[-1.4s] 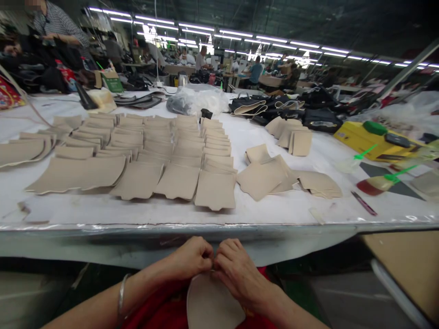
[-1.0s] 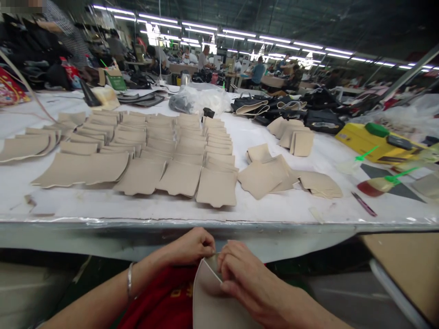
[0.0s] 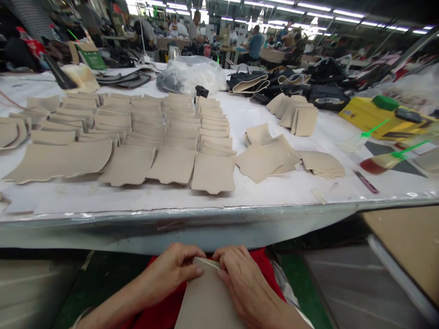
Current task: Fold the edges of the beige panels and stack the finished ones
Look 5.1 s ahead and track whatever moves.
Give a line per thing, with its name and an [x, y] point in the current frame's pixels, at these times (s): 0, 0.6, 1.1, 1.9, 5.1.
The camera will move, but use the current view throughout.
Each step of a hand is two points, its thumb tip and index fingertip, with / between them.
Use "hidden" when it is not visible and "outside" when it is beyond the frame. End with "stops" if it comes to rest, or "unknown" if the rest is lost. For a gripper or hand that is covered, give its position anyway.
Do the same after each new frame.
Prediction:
beige panel: [209, 300] [214, 302] [222, 301] [228, 305] [324, 162]
beige panel: [262, 159] [262, 159] [262, 159] [262, 159] [261, 232]
left hand: [204, 272]/[207, 275] [212, 268]/[212, 282] [225, 267]/[222, 283] [237, 271]/[234, 285] [236, 205]/[239, 202]
right hand: [227, 272]/[218, 277] [225, 268]/[222, 276] [229, 279]/[231, 277] [242, 274]/[248, 283] [284, 228]/[277, 228]

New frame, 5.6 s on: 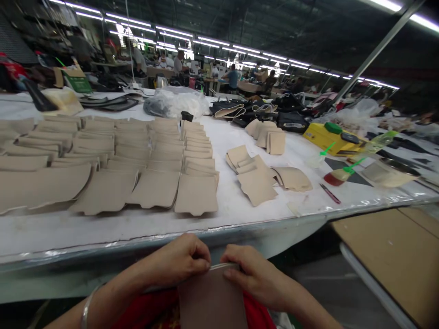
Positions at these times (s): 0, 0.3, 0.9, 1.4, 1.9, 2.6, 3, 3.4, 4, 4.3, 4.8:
beige panel: [212, 300] [208, 304] [203, 316] [200, 321] [202, 320] [205, 306] [204, 308] outside outside outside outside
left hand: [205, 268]/[202, 276] [209, 266]/[203, 275] [204, 274]/[201, 282] [199, 278]/[199, 285] [199, 276]/[195, 282] [199, 257]/[208, 263] [198, 310]/[207, 260] outside/[200, 307] [189, 322]/outside [193, 321]/outside [204, 315]/outside
right hand: [230, 273]/[223, 274] [223, 276]/[213, 267] [216, 279]/[214, 280] [213, 281]/[212, 286] [209, 278]/[211, 279] [221, 269]/[219, 278] [220, 260]/[219, 273] [216, 317]/[206, 323] [212, 313]/[211, 325] [210, 314]/[214, 323] [219, 319]/[224, 323]

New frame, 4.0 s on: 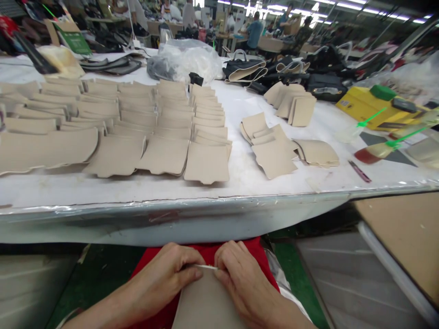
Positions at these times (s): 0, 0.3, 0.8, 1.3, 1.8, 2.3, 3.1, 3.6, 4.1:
beige panel: [206, 302] [212, 301] [218, 298] [225, 295] [228, 295] [228, 296] [228, 295] [221, 289] [221, 289]
left hand: [200, 273]/[200, 285] [203, 272]/[208, 284] [214, 269]/[216, 283] [225, 268]/[223, 281] [226, 264]/[227, 281] [225, 270]/[221, 284] [231, 262]/[223, 279] [216, 266]/[216, 278] [215, 255]/[217, 272]
right hand: [222, 268]/[220, 278] [220, 269]/[224, 277] [228, 273]/[233, 277] [236, 273]/[240, 271] [236, 274]/[242, 275] [236, 269]/[245, 278] [235, 265]/[241, 275] [235, 273]/[233, 262] [231, 272]/[231, 270]

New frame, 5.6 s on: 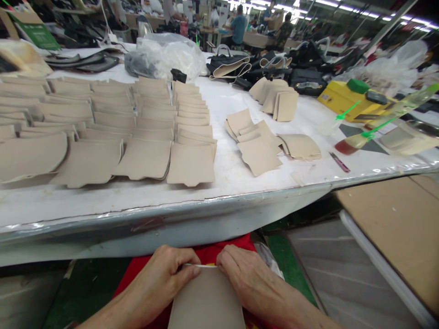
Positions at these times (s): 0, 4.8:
beige panel: [207, 300] [310, 147]
beige panel: [259, 154] [223, 267]
left hand: [197, 267]/[197, 284] [228, 232]/[224, 238]

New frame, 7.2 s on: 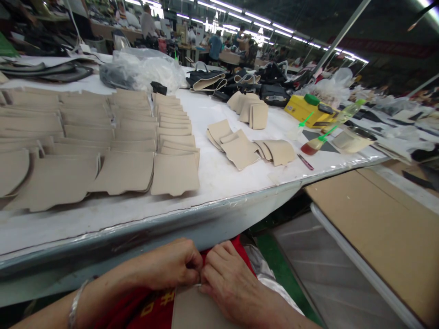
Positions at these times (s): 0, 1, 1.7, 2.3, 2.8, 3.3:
beige panel: [198, 310] [196, 310] [198, 311] [208, 313] [209, 312] [209, 307]
left hand: [192, 280]/[186, 282] [188, 278]/[186, 293] [188, 280]/[188, 291] [198, 282]/[203, 296] [203, 279]/[203, 292] [208, 279]/[207, 293]
right hand: [200, 282]/[207, 281] [207, 275]/[204, 281] [208, 276]/[205, 283] [209, 288]/[215, 284] [210, 281]/[221, 287] [224, 282]/[229, 284]

